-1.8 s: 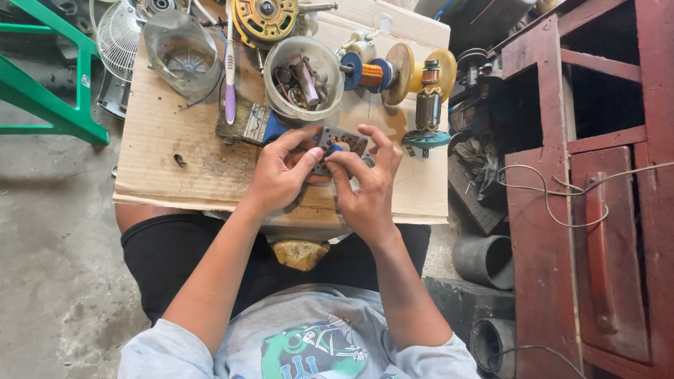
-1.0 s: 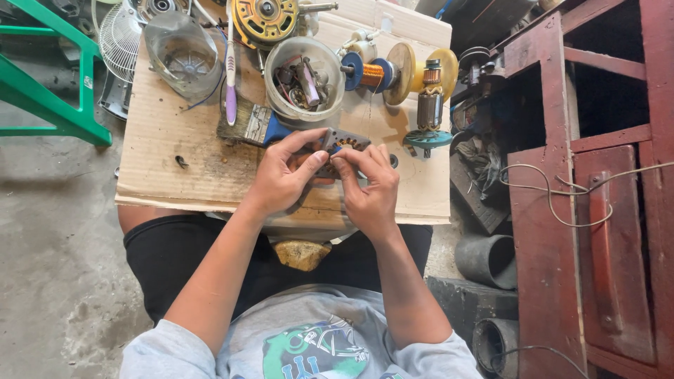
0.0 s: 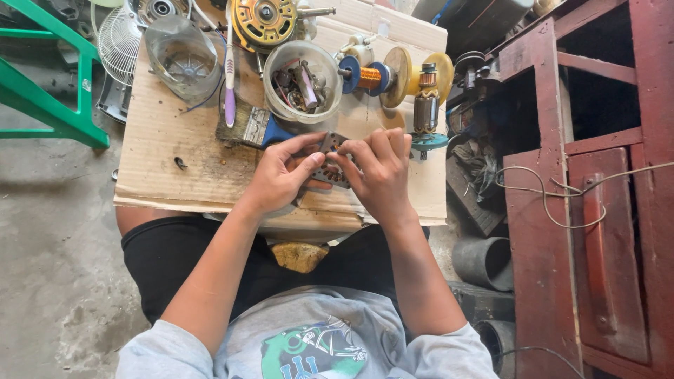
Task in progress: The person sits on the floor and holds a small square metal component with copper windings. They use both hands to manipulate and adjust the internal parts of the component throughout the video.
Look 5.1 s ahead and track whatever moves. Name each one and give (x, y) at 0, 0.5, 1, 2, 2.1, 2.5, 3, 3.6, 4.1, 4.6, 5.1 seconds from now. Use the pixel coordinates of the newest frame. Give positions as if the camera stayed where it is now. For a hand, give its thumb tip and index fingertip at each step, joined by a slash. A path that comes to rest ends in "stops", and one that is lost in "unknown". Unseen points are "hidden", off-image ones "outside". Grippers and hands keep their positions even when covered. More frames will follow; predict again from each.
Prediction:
square metal stator with copper windings: (337, 161) (333, 160) (331, 155) (331, 152) (331, 152) (334, 158) (352, 213) (369, 261) (371, 277) (373, 280) (376, 288)
left hand: (321, 157)/(329, 133) (322, 161)/(329, 132) (327, 162)/(330, 138) (310, 149)/(317, 129) (308, 150)/(316, 129) (307, 152)/(316, 132) (318, 208)/(326, 183) (338, 259)/(350, 230) (336, 272)/(350, 244) (330, 273)/(346, 240) (337, 289)/(350, 251)
right hand: (333, 150)/(344, 152) (329, 151)/(340, 155) (327, 149)/(338, 152) (324, 174)/(324, 155) (322, 173)/(323, 153) (315, 195)/(328, 163) (329, 243)/(344, 216) (338, 290)/(356, 263) (338, 305)/(355, 278) (334, 322)/(358, 284) (341, 320)/(358, 285)

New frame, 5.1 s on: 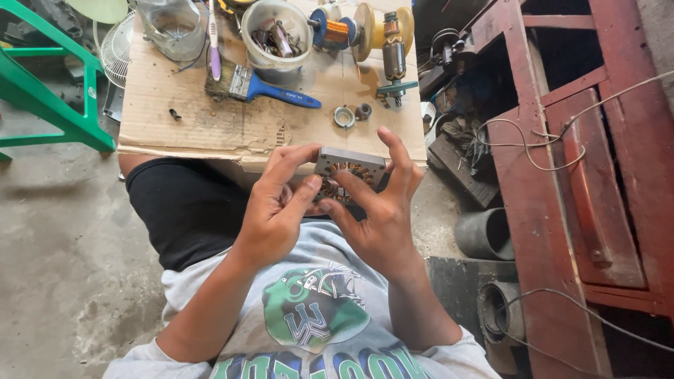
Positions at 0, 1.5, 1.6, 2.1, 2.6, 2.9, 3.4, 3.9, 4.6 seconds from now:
square metal stator with copper windings: (349, 176) (344, 176) (346, 176) (335, 171) (332, 169) (332, 169) (338, 173) (344, 171) (349, 174)
left hand: (314, 178)/(323, 146) (309, 180)/(317, 152) (308, 179)/(316, 151) (300, 176)/(304, 147) (300, 174)/(304, 146) (300, 175)/(303, 147) (308, 179)/(313, 147) (312, 178)/(317, 149) (317, 181)/(322, 152)
right hand: (318, 202)/(333, 179) (334, 189)/(336, 189) (336, 187)/(339, 189) (330, 196)/(329, 193) (333, 189)/(331, 184) (331, 190)/(331, 186) (330, 187)/(326, 184) (335, 187)/(329, 184) (342, 181)/(338, 181)

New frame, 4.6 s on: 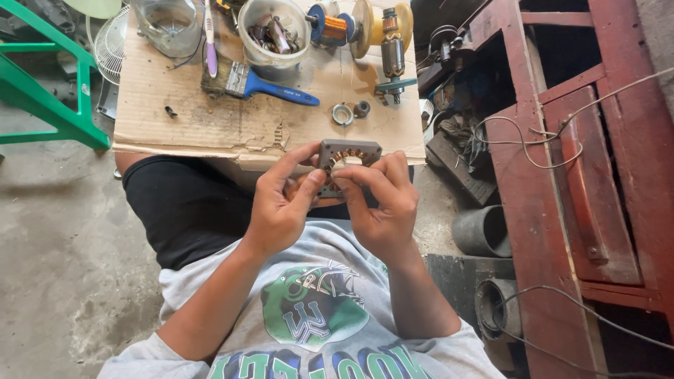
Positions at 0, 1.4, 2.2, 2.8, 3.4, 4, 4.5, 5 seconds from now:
square metal stator with copper windings: (349, 166) (329, 172) (329, 166) (338, 164) (340, 164) (340, 164) (343, 166) (333, 168)
left hand: (316, 175)/(320, 145) (318, 177)/(327, 160) (301, 166)/(313, 149) (304, 173)/(314, 145) (308, 169)/(320, 147) (310, 170)/(318, 150) (318, 175)/(326, 152) (319, 178)/(328, 152)
right hand: (341, 174)/(337, 173) (326, 164)/(335, 168) (318, 188)/(321, 169) (315, 191)/(324, 170) (330, 187)/(328, 168) (332, 177)/(328, 174) (334, 167)/(333, 163) (329, 164)/(329, 162)

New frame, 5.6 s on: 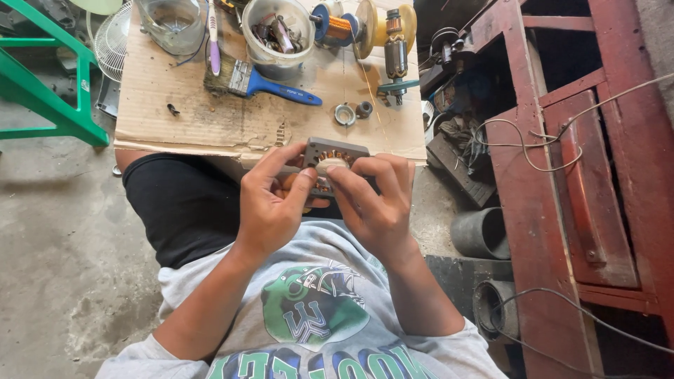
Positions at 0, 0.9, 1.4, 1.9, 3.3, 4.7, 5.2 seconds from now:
square metal stator with copper windings: (335, 166) (335, 169) (343, 168) (341, 169) (345, 166) (349, 167) (344, 170)
left hand: (308, 170)/(313, 146) (311, 175)/(317, 145) (312, 175)/(320, 146) (312, 176)/(320, 146) (317, 177)/(323, 144) (325, 183)/(329, 145) (327, 187)/(330, 151)
right hand: (331, 175)/(330, 172) (315, 187)/(322, 171) (320, 186)/(327, 169) (314, 191)/(324, 173) (336, 176)/(336, 178) (340, 167)/(340, 168) (342, 166)/(344, 168)

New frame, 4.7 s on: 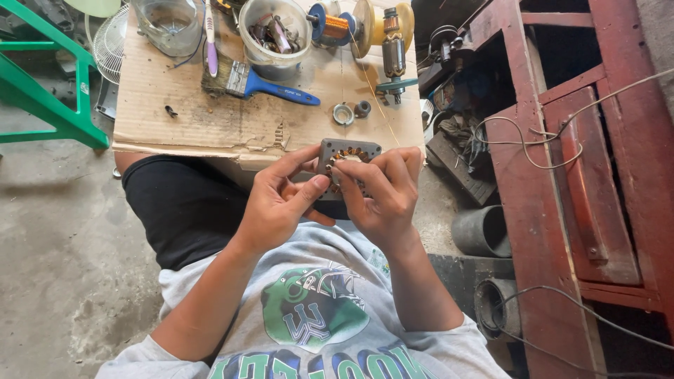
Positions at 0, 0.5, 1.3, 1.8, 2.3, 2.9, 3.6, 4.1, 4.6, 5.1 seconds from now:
square metal stator with copper windings: (348, 167) (342, 170) (336, 171) (340, 169) (339, 169) (341, 163) (336, 160) (331, 154) (339, 159) (342, 160)
left hand: (323, 183)/(327, 145) (326, 187)/(329, 151) (327, 169)/(329, 140) (330, 174)/(329, 153) (332, 179)/(334, 154) (313, 168)/(319, 143) (309, 161)/(314, 136) (304, 156)/(308, 130) (306, 164)/(313, 138) (311, 161)/(318, 133)
right hand: (339, 167)/(338, 168) (340, 166)/(342, 169) (338, 170)/(342, 174) (335, 167)/(341, 170) (336, 168)/(341, 171) (339, 171)/(338, 167) (325, 187)/(326, 166) (324, 184)/(324, 161) (316, 186)/(325, 159) (319, 193)/(328, 165)

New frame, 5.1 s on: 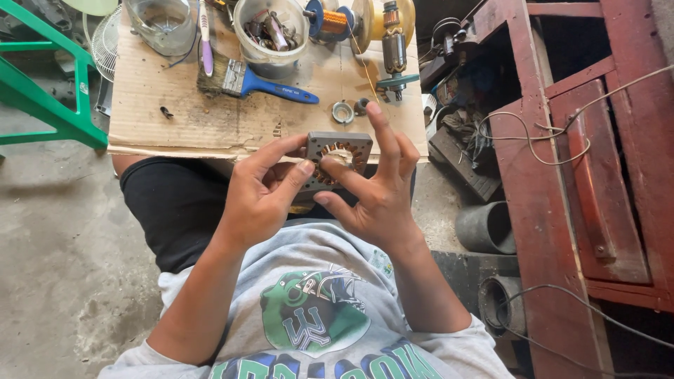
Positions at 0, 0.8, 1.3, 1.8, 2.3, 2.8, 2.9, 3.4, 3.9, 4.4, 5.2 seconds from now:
square metal stator with copper windings: (338, 162) (337, 161) (344, 167) (344, 169) (345, 173) (341, 165) (341, 163) (340, 159) (331, 148) (325, 144) (339, 154)
left hand: (306, 163)/(313, 134) (310, 167)/(314, 138) (318, 175)/(320, 145) (322, 178)/(325, 147) (323, 187)/(323, 154) (332, 177)/(331, 144) (332, 172)/(332, 141) (315, 161)/(323, 134) (302, 149)/(306, 124) (297, 149)/(300, 120) (305, 154)/(314, 122)
right hand: (313, 197)/(324, 167) (327, 175)/(323, 177) (336, 166)/(333, 166) (337, 160)/(336, 163) (339, 158)/(343, 164) (338, 156)/(343, 156) (341, 155)/(343, 155) (338, 166)/(342, 162) (331, 170)/(325, 160) (317, 179)/(316, 150) (312, 181)/(319, 158)

